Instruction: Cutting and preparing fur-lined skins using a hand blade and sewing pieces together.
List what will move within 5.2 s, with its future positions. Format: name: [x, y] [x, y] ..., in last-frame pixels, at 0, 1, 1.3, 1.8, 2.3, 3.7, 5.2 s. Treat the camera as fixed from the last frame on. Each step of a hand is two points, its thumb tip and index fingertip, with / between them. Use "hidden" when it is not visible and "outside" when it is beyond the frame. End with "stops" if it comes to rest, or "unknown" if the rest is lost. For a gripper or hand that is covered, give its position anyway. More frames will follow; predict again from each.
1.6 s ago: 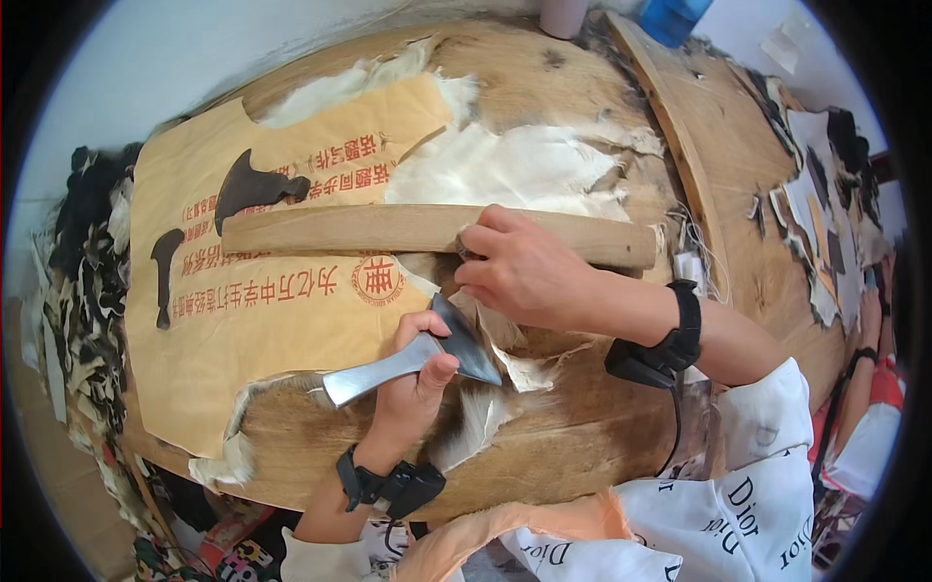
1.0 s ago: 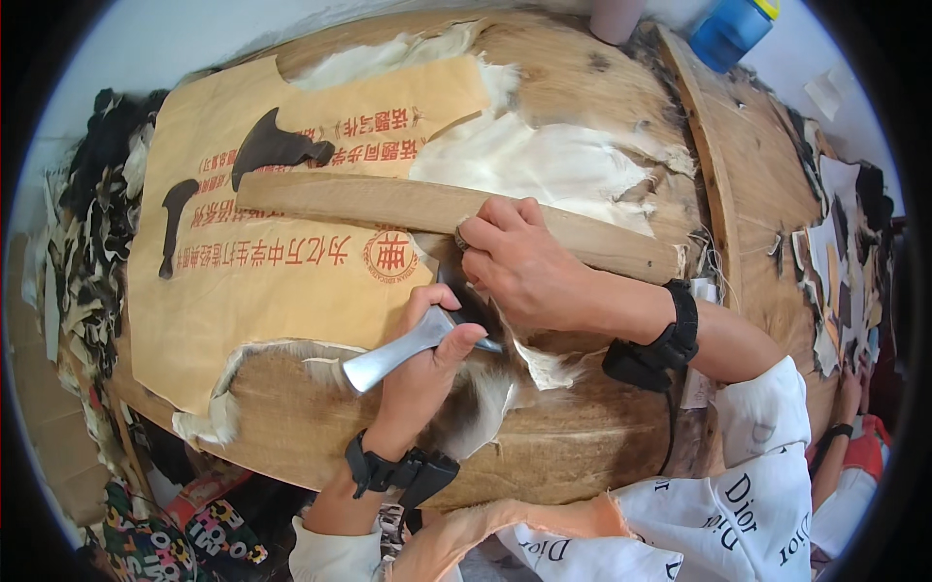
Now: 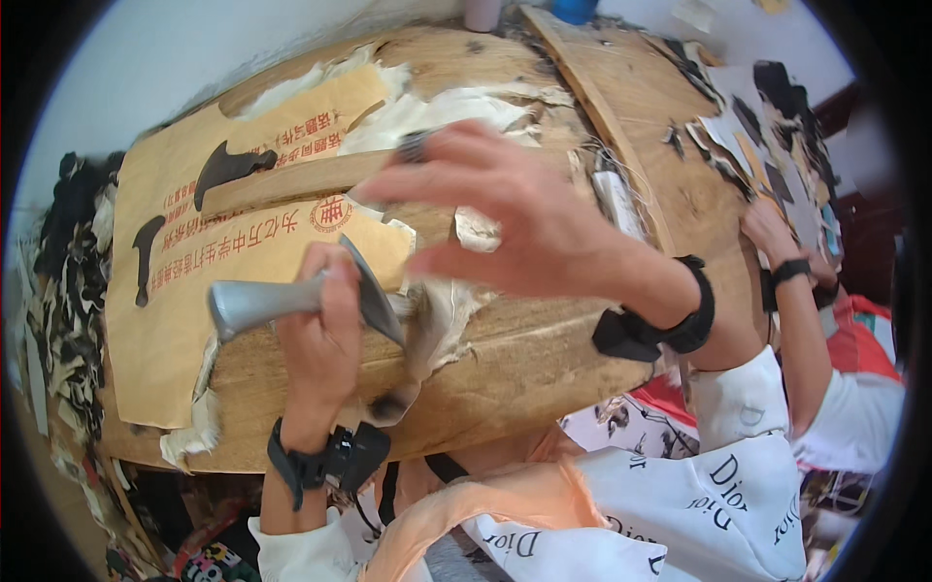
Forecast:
silver hand blade: [313, 295] [473, 305] [427, 331] [439, 331] [444, 344] [182, 393] [131, 413]
ragged grey and cream fur scrap: [434, 332] [383, 363] [339, 416] [398, 413] [329, 383] [332, 366] [332, 366]
left hand: [339, 257]/[347, 270] [359, 360]/[358, 360] [372, 359]/[373, 349] [397, 385]/[392, 385] [297, 374]/[289, 353] [190, 448]/[181, 448] [187, 434]/[176, 407]
right hand: [415, 247]/[376, 185] [443, 299]/[415, 299] [394, 340]/[387, 338] [409, 325]/[395, 311] [427, 336]/[415, 335] [182, 423]/[185, 421] [141, 427]/[134, 405]

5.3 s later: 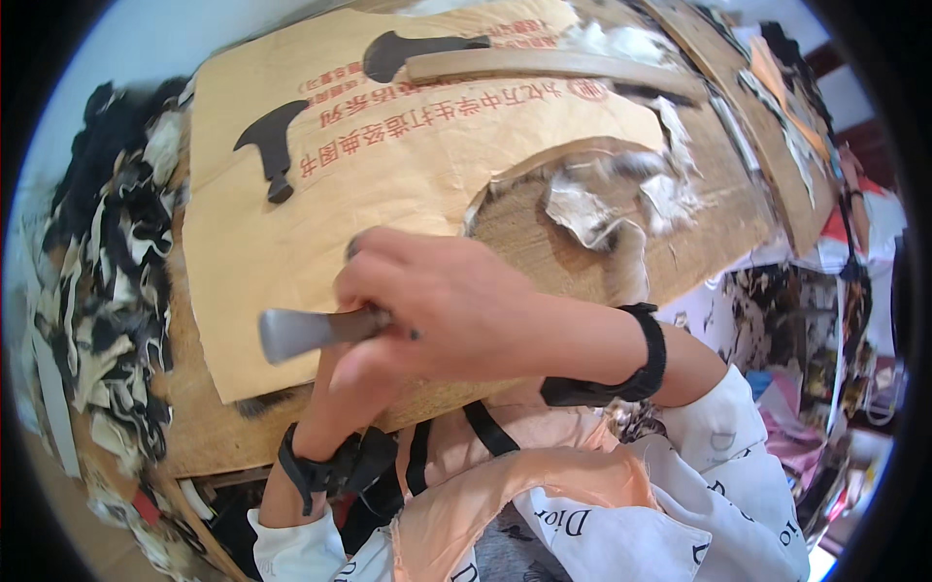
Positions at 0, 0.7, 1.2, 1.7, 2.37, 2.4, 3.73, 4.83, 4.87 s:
silver hand blade: [332, 327] [391, 334] [391, 332] [390, 339] [390, 333] [390, 332] [619, 67] [716, 131] [727, 137]
long wooden straightedge: [565, 63] [565, 63] [565, 63] [565, 63] [565, 63] [565, 63] [534, 77] [696, 121] [707, 124]
ragged grey and cream fur scrap: [600, 218] [600, 218] [600, 218] [600, 218] [730, 326] [726, 340] hidden hidden hidden
curved white fur scrap: hidden [464, 329] [460, 335] [536, 273] hidden hidden hidden hidden hidden
left hand: [414, 342]/[405, 316] [420, 332]/[424, 332] [424, 332]/[420, 327] [413, 338]/[413, 332] [399, 330]/[407, 329] [401, 329]/[409, 328] [531, 295]/[524, 287] [365, 383]/[379, 335] [366, 384]/[379, 336]
right hand: [371, 330]/[380, 289] [464, 299]/[471, 291] [463, 316]/[457, 306] [550, 259]/[550, 239] [741, 297]/[745, 289] [754, 322]/[761, 318] [615, 85]/[613, 78] [702, 144]/[702, 129] [709, 148]/[710, 134]

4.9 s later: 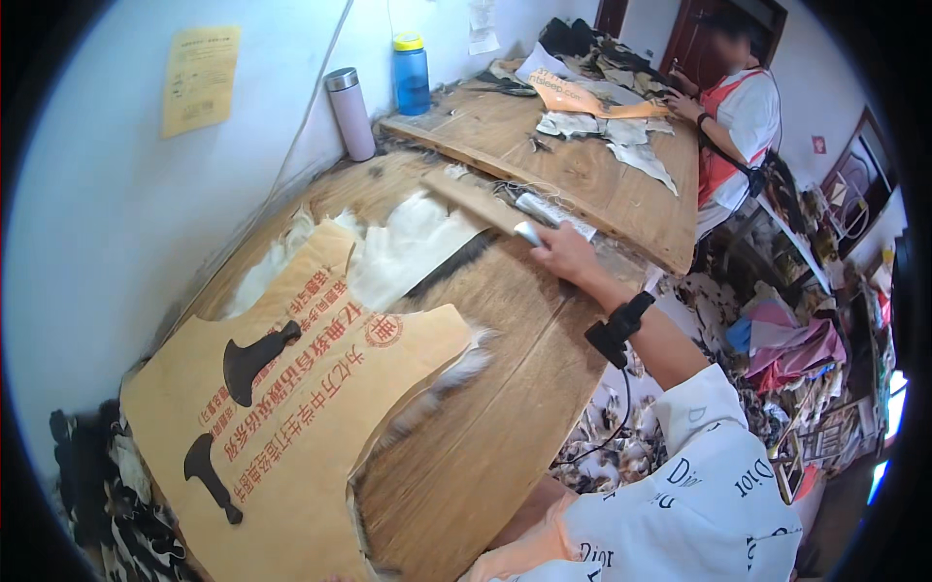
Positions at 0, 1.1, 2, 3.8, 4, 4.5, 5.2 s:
silver hand blade: [534, 237] [501, 282] stops
tan paper pattern with red print: [291, 400] [289, 431] [224, 370] [185, 388] [186, 380] [225, 408] [286, 456]
large black and tan fur hide with cream backing: [400, 250] [377, 273] [273, 415] [218, 447] [229, 440] [283, 468] [338, 431]
large dark fan-shaped blade: [255, 361] [255, 361] [255, 361] [255, 361] [255, 361] [278, 370] [265, 361]
left hand: outside/[348, 581] outside [179, 419]/[168, 401] [238, 546]/[202, 522] [220, 540]/[201, 513] outside/[267, 563] [250, 477]/[261, 473]
right hand: [528, 255]/[523, 237] [466, 364]/[428, 346] [356, 252]/[349, 249] [338, 387]/[294, 382] [327, 379]/[299, 372] [403, 384]/[390, 377] [428, 337]/[398, 326]

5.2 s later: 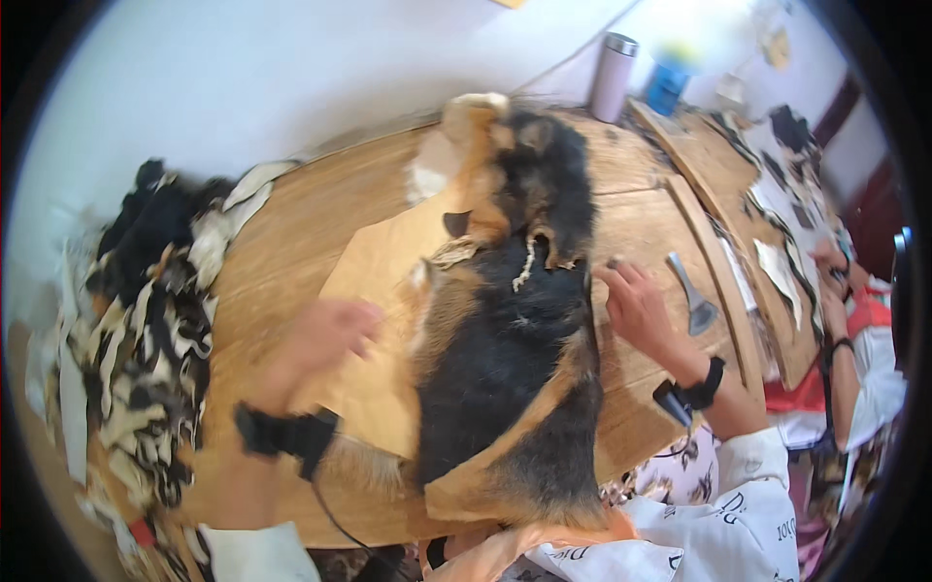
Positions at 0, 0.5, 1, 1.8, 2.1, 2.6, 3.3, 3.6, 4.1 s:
tan paper pattern with red print: [393, 320] [426, 311] [462, 355] [546, 393] [527, 387] [527, 387] [495, 286] [485, 289] [485, 289]
large black and tan fur hide with cream backing: [510, 327] [529, 311] [548, 283] [486, 276] [490, 282] [420, 278] [375, 200] [232, 324] [232, 324]
large dark fan-shaped blade: [457, 223] [463, 219] [463, 234] [451, 333] stops
small dark fan-shaped blade: hidden hidden hidden hidden hidden hidden [569, 228] [569, 228] [548, 201]
left hand: [370, 318]/[378, 320] [420, 187]/[423, 176] [405, 228]/[405, 223] [416, 330]/[408, 303] [404, 309]/[399, 297] [151, 372]/[139, 367] [272, 265]/[265, 238] [308, 293]/[294, 265] [334, 325]/[317, 294]
right hand: [615, 298]/[597, 272] [573, 427]/[604, 382] [665, 335]/[671, 313] [584, 202]/[573, 176] [607, 332]/[576, 290] [609, 308]/[584, 283] [590, 106]/[584, 93] [545, 187]/[555, 164] [541, 205]/[544, 191]

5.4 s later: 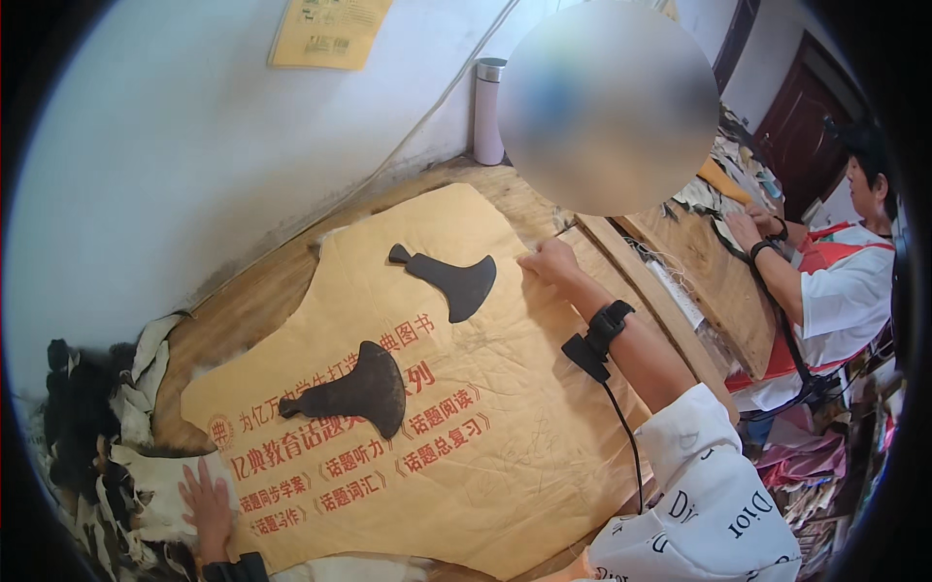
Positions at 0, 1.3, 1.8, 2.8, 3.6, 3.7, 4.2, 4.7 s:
silver hand blade: hidden [628, 336] [615, 327] [658, 287] [655, 339] [637, 344] [613, 348] [617, 308]
long wooden straightedge: [655, 298] [655, 298] [655, 298] [631, 266] [587, 315] [563, 325] [585, 338] [596, 338]
tan paper pattern with red print: [415, 400] [415, 400] [415, 399] [397, 407] [397, 323] [386, 318] [404, 322] [404, 322]
left hand: [219, 484]/[201, 464] [272, 531]/[248, 494] [416, 528]/[418, 499] [438, 515]/[450, 499] [362, 304]/[353, 301] [359, 304]/[350, 300] [541, 373]/[537, 326] [550, 381]/[540, 329]
right hand: [518, 261]/[536, 265] [580, 251]/[581, 243] [612, 351]/[620, 332] [654, 299]/[656, 275] [657, 352]/[645, 323] [644, 355]/[629, 329] [620, 362]/[608, 337] [611, 316]/[612, 311]

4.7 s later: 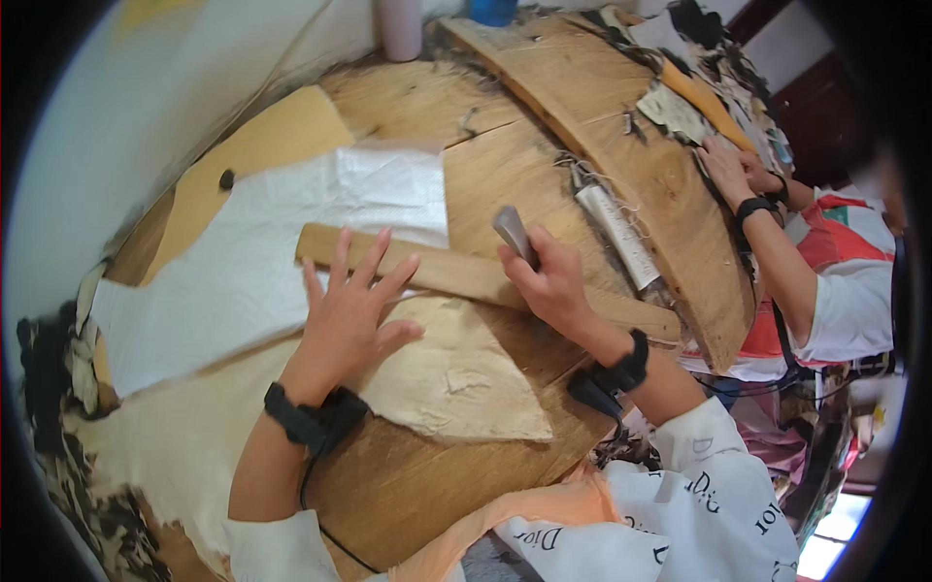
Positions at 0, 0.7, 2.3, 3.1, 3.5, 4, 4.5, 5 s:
silver hand blade: [520, 244] [502, 336] [511, 364] [525, 367] [522, 370] [477, 363] [346, 347] [288, 345]
long wooden straightedge: [488, 281] [449, 237] stops
large black and tan fur hide with cream backing: [262, 400] [262, 400] [278, 406] [267, 406] [275, 395] [210, 447] stops
long tan fur strip: hidden hidden hidden hidden hidden [506, 393] [455, 405] [309, 456]
left hand: [414, 332]/[407, 263] [523, 438]/[490, 371] [513, 425]/[514, 414] [500, 410]/[506, 402] [505, 414]/[502, 402] [497, 427]/[507, 416] [475, 491]/[471, 487] [235, 515]/[211, 499]
right hand: [508, 255]/[516, 247] [497, 346]/[499, 323] [495, 395]/[483, 393] [500, 388]/[486, 389] [502, 389]/[493, 388] [455, 385]/[443, 385] [346, 378]/[335, 377] [294, 379]/[286, 377]

